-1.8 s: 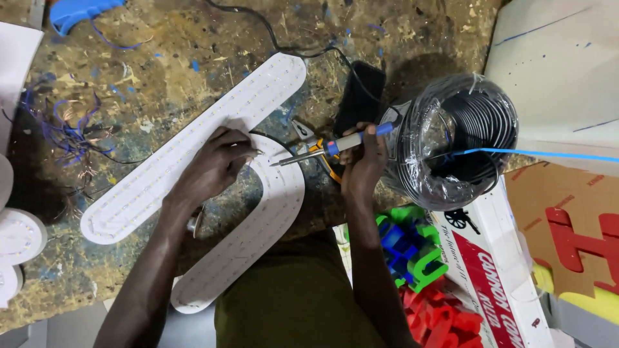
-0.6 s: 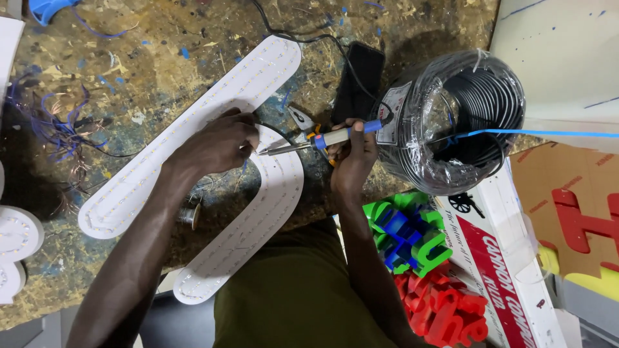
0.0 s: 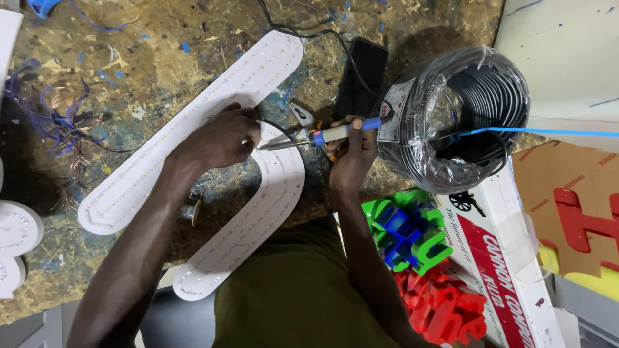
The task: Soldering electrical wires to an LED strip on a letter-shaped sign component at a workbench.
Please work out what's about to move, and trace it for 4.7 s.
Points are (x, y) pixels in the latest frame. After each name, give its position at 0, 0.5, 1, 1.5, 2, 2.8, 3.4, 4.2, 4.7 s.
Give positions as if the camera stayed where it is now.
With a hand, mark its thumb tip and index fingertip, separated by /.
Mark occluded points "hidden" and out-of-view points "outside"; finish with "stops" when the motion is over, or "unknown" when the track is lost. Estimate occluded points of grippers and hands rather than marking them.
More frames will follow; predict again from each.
blue and grey soldering iron: (324, 136) (324, 137) (331, 134) (335, 133) (334, 135) (351, 121) (333, 138) stops
left hand: (254, 147)/(253, 151) (247, 142)/(255, 140) (241, 156)/(246, 139) (248, 168)/(252, 141) (253, 163)/(254, 142) (237, 149)/(242, 145) (244, 149)/(257, 145) (248, 155)/(249, 153) (248, 153)/(254, 149)
right hand: (360, 124)/(346, 121) (361, 122)/(347, 120) (371, 122)/(357, 119) (375, 121)/(360, 117) (373, 123)/(358, 118) (381, 100)/(372, 79) (321, 133)/(314, 112) (344, 139)/(349, 116) (373, 124)/(365, 117)

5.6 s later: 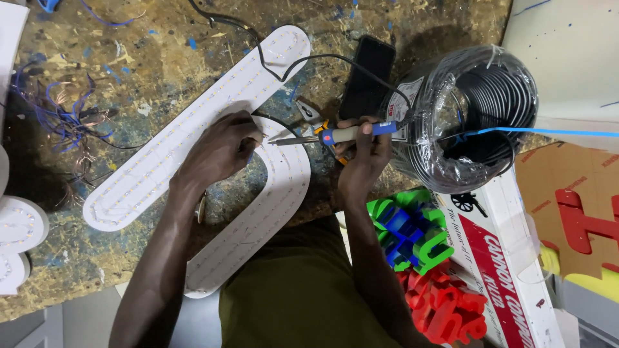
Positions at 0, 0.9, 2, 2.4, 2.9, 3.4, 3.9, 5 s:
blue and grey soldering iron: (333, 136) (329, 139) (329, 137) (329, 137) (329, 136) (337, 134) (347, 137) (351, 130)
left hand: (256, 141)/(259, 144) (256, 141)/(257, 147) (254, 142)/(260, 129) stops
right hand: (371, 125)/(365, 121) (363, 129)/(356, 122) (364, 127)/(356, 120) (364, 126)/(357, 120) (363, 126)/(357, 120) (375, 125)/(367, 120) (383, 129)/(380, 121) (360, 144)/(364, 130)

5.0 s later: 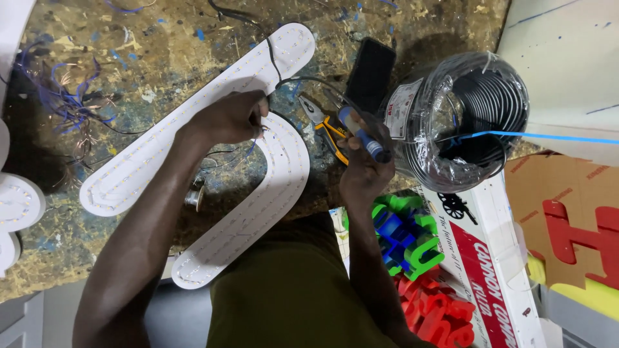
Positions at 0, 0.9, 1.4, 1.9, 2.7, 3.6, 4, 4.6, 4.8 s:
blue and grey soldering iron: (352, 122) (350, 15) (351, 3) stops
short thin blue wire: (263, 129) (267, 138) (267, 138) (256, 142) (263, 134) (259, 141) (258, 144) stops
left hand: (257, 133)/(263, 119) (260, 107)/(269, 96) (262, 157)/(252, 150) (256, 150)/(254, 149) (263, 147)/(258, 146) (260, 150)/(261, 145) (259, 152)/(261, 143) (259, 155)/(246, 148) (261, 155)/(251, 149)
right hand: (360, 136)/(365, 122) (343, 57)/(348, 28) (323, 104)/(319, 79) (268, 137)/(257, 133) (323, 152)/(320, 120) (258, 134)/(260, 132) (257, 135)/(257, 131) (260, 137)/(258, 132) (263, 144)/(260, 137)

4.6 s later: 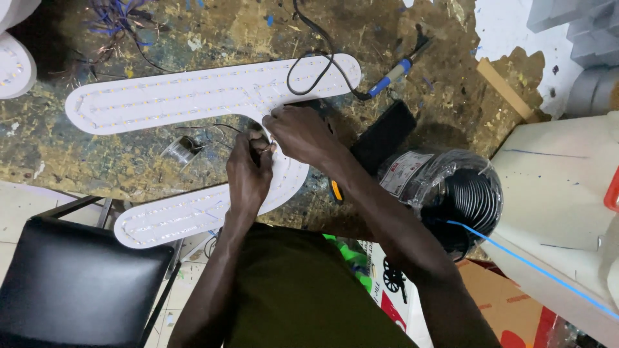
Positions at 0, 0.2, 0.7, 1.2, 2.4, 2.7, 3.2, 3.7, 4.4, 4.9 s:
orange-handled pliers: (335, 184) (335, 184) (334, 166) (333, 153) (298, 160) (298, 154) (296, 149) (294, 148) (301, 143) (300, 146)
short thin blue wire: (270, 139) (268, 138) (279, 132) (280, 131) (272, 131) (272, 127) stops
left hand: (267, 150)/(259, 137) (268, 150)/(263, 140) (271, 144)/(270, 143) (266, 142)/(267, 143) (264, 130)/(265, 131) (265, 129)/(268, 128) (272, 127)/(271, 129) (271, 128)/(272, 131) (274, 125)/(272, 130) (264, 128)/(268, 126)
right hand: (274, 135)/(273, 130) (272, 142)/(273, 135) (309, 150)/(316, 135) (328, 179)/(345, 141) (294, 166)/(292, 153) (288, 155)/(287, 150) (289, 152)/(283, 152) (286, 152)/(282, 151) (290, 159)/(284, 155) (289, 150)/(283, 152)

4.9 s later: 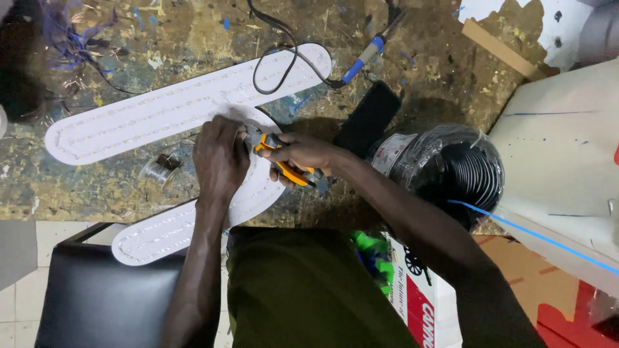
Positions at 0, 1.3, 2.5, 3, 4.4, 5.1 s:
orange-handled pliers: (269, 151) (315, 155) (313, 146) stops
short thin blue wire: (246, 130) (261, 138) (252, 146) (260, 141) stops
left hand: (238, 136)/(241, 133) (253, 144)/(250, 143) (247, 152)/(244, 144) (209, 108)/(212, 112) (255, 143)/(249, 143) (267, 173)/(260, 179)
right hand: (262, 155)/(261, 156) (321, 167)/(318, 146) (256, 146)/(256, 147) (265, 144)/(259, 135) (307, 129)/(305, 115) (351, 62)/(355, 33)

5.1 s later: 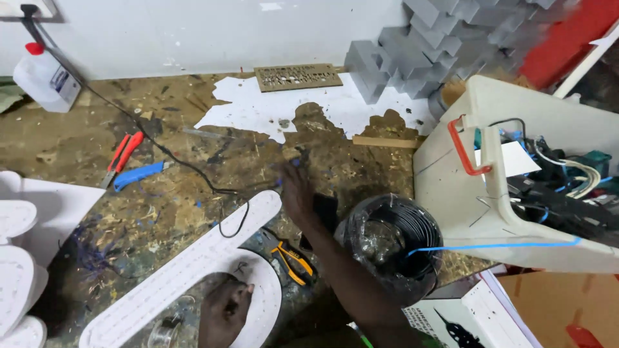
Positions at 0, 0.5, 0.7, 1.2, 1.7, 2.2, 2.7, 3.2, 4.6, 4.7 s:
blue and grey soldering iron: (293, 165) (277, 208) (268, 220) (266, 224) (264, 225) (263, 224) (264, 225) (265, 225) (294, 159) (294, 159)
left hand: (249, 285)/(246, 292) (227, 277)/(223, 277) (230, 274)/(228, 273) (229, 271)/(229, 271) (230, 270)/(229, 274) (228, 269)/(228, 272) (228, 269)/(229, 272) (228, 270)/(229, 273) (235, 272)/(235, 269) (235, 272)/(236, 270)
right hand: (288, 185)/(281, 168) (287, 180)/(289, 186) (279, 194)/(283, 199) (279, 198)/(282, 201) (276, 199)/(279, 203) (275, 200)/(277, 204) (275, 200)/(277, 205) (275, 200)/(277, 203) (238, 265)/(234, 263) (237, 266)/(232, 265)

